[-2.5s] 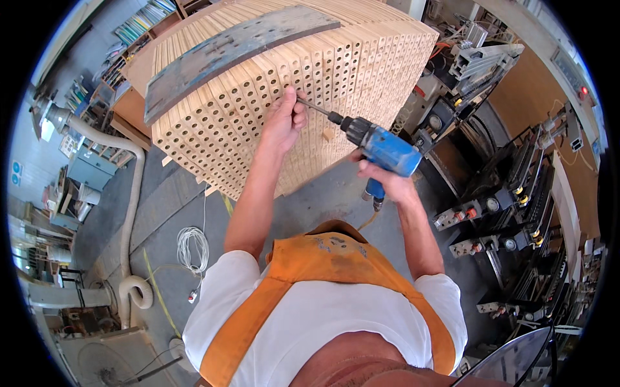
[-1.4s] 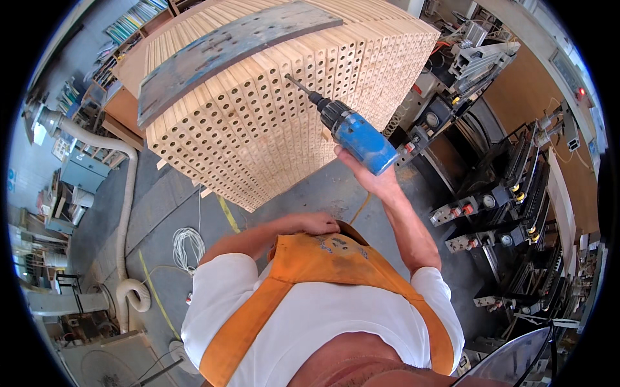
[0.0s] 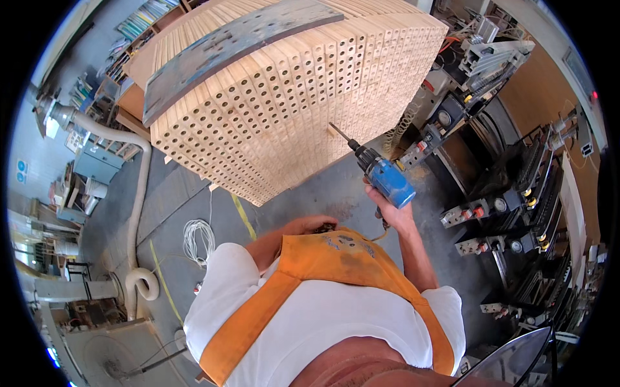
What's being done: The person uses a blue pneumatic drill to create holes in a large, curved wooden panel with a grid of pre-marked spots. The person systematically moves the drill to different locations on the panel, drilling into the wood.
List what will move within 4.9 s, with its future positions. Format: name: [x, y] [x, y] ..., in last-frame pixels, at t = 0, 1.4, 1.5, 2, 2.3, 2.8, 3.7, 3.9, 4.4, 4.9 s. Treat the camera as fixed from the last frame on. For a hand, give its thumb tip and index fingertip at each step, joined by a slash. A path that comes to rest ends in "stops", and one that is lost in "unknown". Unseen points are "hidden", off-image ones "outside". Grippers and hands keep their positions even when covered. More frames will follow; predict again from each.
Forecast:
blue pneumatic drill: [384, 176] [403, 159] [402, 160] [399, 155] [387, 166] [371, 146] [355, 129] [355, 128] [353, 126] [393, 143]
handful of small metal threaded inserts: hidden [306, 132] [306, 132] [303, 129] [304, 128] [296, 105] [319, 149] [314, 143] [295, 116] [293, 107]
left hand: [337, 220]/[337, 229] [309, 111]/[319, 112] [310, 110]/[319, 112] [303, 106]/[316, 110] [310, 103]/[319, 111] [294, 77]/[308, 76] [326, 129]/[334, 129] [318, 121]/[328, 121] [299, 91]/[308, 92] [291, 80]/[306, 82]
right hand: [368, 189]/[372, 178] [382, 175]/[381, 158] [382, 175]/[381, 158] [380, 173]/[376, 154] [369, 179]/[371, 161] [350, 160]/[350, 146] [338, 146]/[338, 131] [335, 145]/[337, 128] [334, 145]/[337, 127] [369, 163]/[366, 145]

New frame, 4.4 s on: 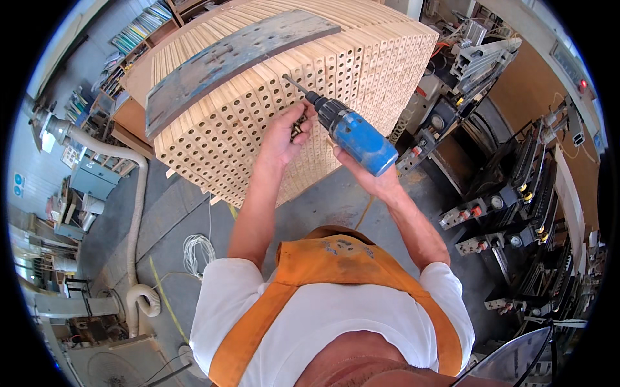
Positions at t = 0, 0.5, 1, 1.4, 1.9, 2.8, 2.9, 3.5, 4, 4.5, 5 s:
blue pneumatic drill: [355, 134] [394, 150] [375, 131] [366, 131] [370, 125] [404, 154] [406, 154] [386, 137] [376, 128] [376, 123] [410, 144]
handful of small metal threaded inserts: [296, 128] [295, 119] [304, 103] [333, 159] [319, 150] [306, 117] [306, 119] [311, 97] [335, 150] [322, 137] [311, 117]
left hand: [299, 102]/[308, 103] [292, 92]/[307, 94] [298, 77]/[312, 75] [337, 140]/[342, 148] [325, 136]/[336, 129] [311, 97]/[320, 98] [310, 97]/[320, 99] [308, 74]/[322, 73] [338, 134]/[347, 137] [324, 116]/[334, 117] [313, 91]/[325, 97]
right hand: [337, 155]/[339, 137] [371, 170]/[368, 153] [352, 148]/[350, 137] [348, 149]/[349, 137] [346, 144]/[347, 131] [385, 167]/[383, 153] [387, 168]/[385, 153] [364, 149]/[364, 135] [356, 145]/[357, 131] [355, 138]/[356, 124] [391, 160]/[386, 149]

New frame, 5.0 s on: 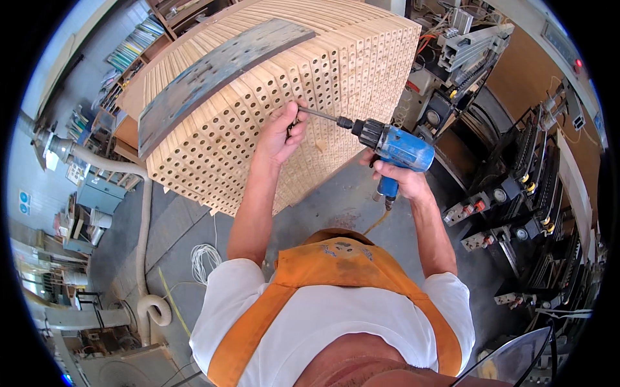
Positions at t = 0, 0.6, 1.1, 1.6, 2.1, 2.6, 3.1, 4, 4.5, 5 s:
blue pneumatic drill: [393, 144] [372, 120] [363, 123] [363, 129] [367, 125] [397, 137] [385, 117] [376, 115] [397, 164] [404, 199]
handful of small metal threaded inserts: [292, 126] [304, 109] [323, 146] [294, 105] [301, 96] [302, 106] [309, 95] [308, 90] [291, 86] [348, 202]
left hand: [291, 100]/[304, 105] [304, 87]/[316, 88] [323, 128]/[334, 132] [291, 83]/[301, 83] [290, 73]/[301, 78] [305, 80]/[315, 88] [307, 71]/[319, 69] [304, 69]/[316, 70] [283, 65]/[303, 65] [350, 182]/[354, 186]
right hand: [374, 163]/[369, 152] [350, 136]/[348, 126] [344, 140]/[345, 125] [348, 145]/[351, 128] [346, 141]/[348, 128] [374, 154]/[372, 140] [363, 133]/[361, 124] [356, 133]/[356, 118] [376, 173]/[378, 160] [388, 206]/[390, 198]

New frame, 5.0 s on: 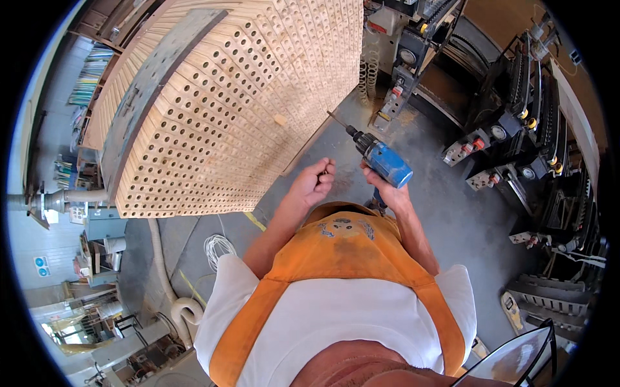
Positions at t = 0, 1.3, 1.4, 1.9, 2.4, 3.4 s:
blue pneumatic drill: [383, 160] [360, 139] [357, 129] [346, 115] [348, 113] [349, 121]
handful of small metal threaded inserts: [323, 174] [291, 110] [287, 103] [296, 128] [295, 139] [296, 118]
left hand: [319, 152]/[326, 155] [293, 89]/[302, 93] [287, 83]/[297, 83] [300, 109]/[306, 111] [296, 118]/[304, 118] [296, 100]/[305, 100]
right hand: [365, 171]/[367, 161] [342, 151]/[340, 140] [337, 140]/[335, 131] [330, 129]/[328, 121] [330, 127]/[329, 117] [331, 132]/[330, 125]

